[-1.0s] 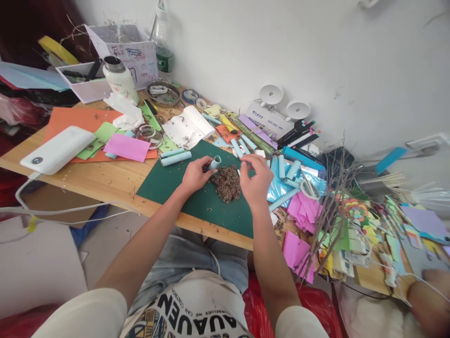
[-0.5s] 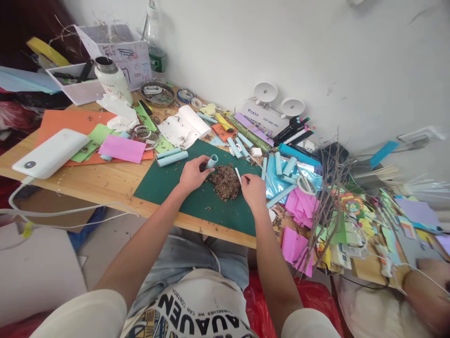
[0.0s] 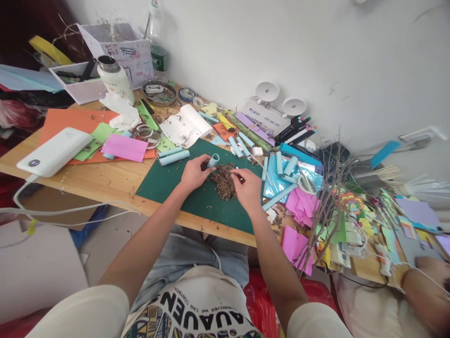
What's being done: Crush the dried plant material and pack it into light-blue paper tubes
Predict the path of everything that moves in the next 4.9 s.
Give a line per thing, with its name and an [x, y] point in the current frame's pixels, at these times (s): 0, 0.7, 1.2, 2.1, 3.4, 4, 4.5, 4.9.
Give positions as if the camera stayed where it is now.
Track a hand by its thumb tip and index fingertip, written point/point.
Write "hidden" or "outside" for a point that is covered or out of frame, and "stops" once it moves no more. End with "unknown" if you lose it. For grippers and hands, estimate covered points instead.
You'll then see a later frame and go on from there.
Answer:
right hand: [234, 175]/[229, 173] [237, 176]/[232, 177] [232, 177]/[228, 174] [234, 179]/[232, 166] [234, 180]/[227, 179] [238, 178]/[233, 177] [235, 174]/[235, 173] [227, 157]/[227, 157]

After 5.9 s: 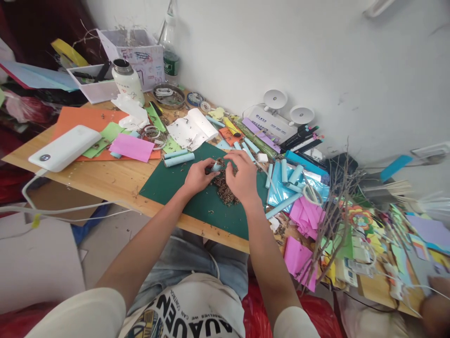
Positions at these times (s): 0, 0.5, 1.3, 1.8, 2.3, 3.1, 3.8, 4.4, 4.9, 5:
right hand: [231, 163]/[222, 160] [219, 167]/[219, 163] [233, 163]/[232, 161] [229, 170]/[221, 159] [224, 166]/[213, 155] [229, 194]/[227, 192] [234, 191]/[229, 191] [243, 185]/[241, 185] [244, 186]/[240, 181] [243, 186]/[240, 181]

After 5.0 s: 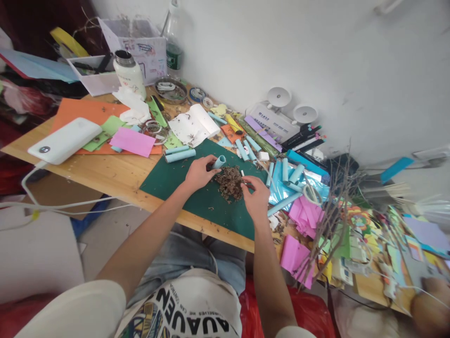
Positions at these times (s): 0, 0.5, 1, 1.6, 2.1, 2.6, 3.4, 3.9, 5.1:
right hand: [243, 184]/[240, 178] [246, 175]/[242, 173] [224, 159]/[219, 159] [231, 166]/[220, 160] [231, 165]/[220, 157] [224, 163]/[221, 165] [219, 167]/[219, 168] [222, 168]/[220, 169] [234, 176]/[230, 174]

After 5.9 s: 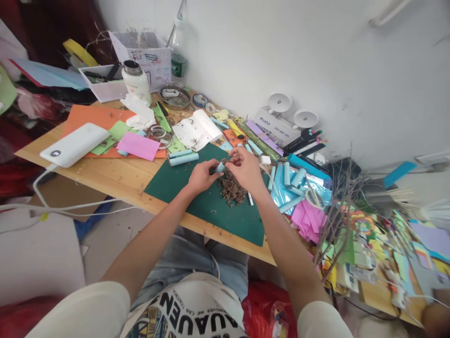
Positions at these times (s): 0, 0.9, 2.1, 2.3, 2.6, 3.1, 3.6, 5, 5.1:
thin white stick: [250, 198] [250, 198] [250, 198] [246, 187] [246, 182] [258, 153] [231, 157] [233, 154] [234, 152]
right hand: [227, 163]/[226, 157] [224, 162]/[218, 161] [253, 181]/[254, 178] [252, 190]/[251, 191] [248, 183]/[246, 186] [257, 151]/[256, 152] [230, 157]/[228, 158] stops

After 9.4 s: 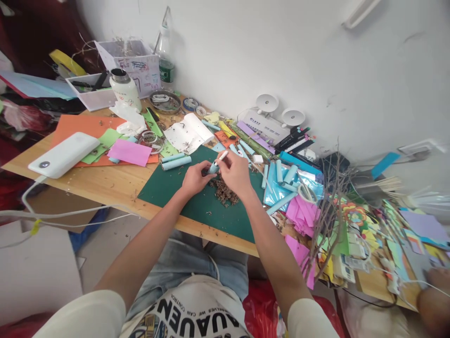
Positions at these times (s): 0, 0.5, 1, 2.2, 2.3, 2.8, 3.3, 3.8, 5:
thin white stick: [221, 158] [249, 192] [239, 200] stops
right hand: [219, 160]/[217, 161] [248, 187]/[247, 191] [230, 189]/[229, 185] [241, 179]/[243, 179] [242, 178]/[242, 179] [241, 179]/[242, 178] [235, 169]/[231, 169] [221, 165]/[216, 165] [244, 184]/[240, 184]

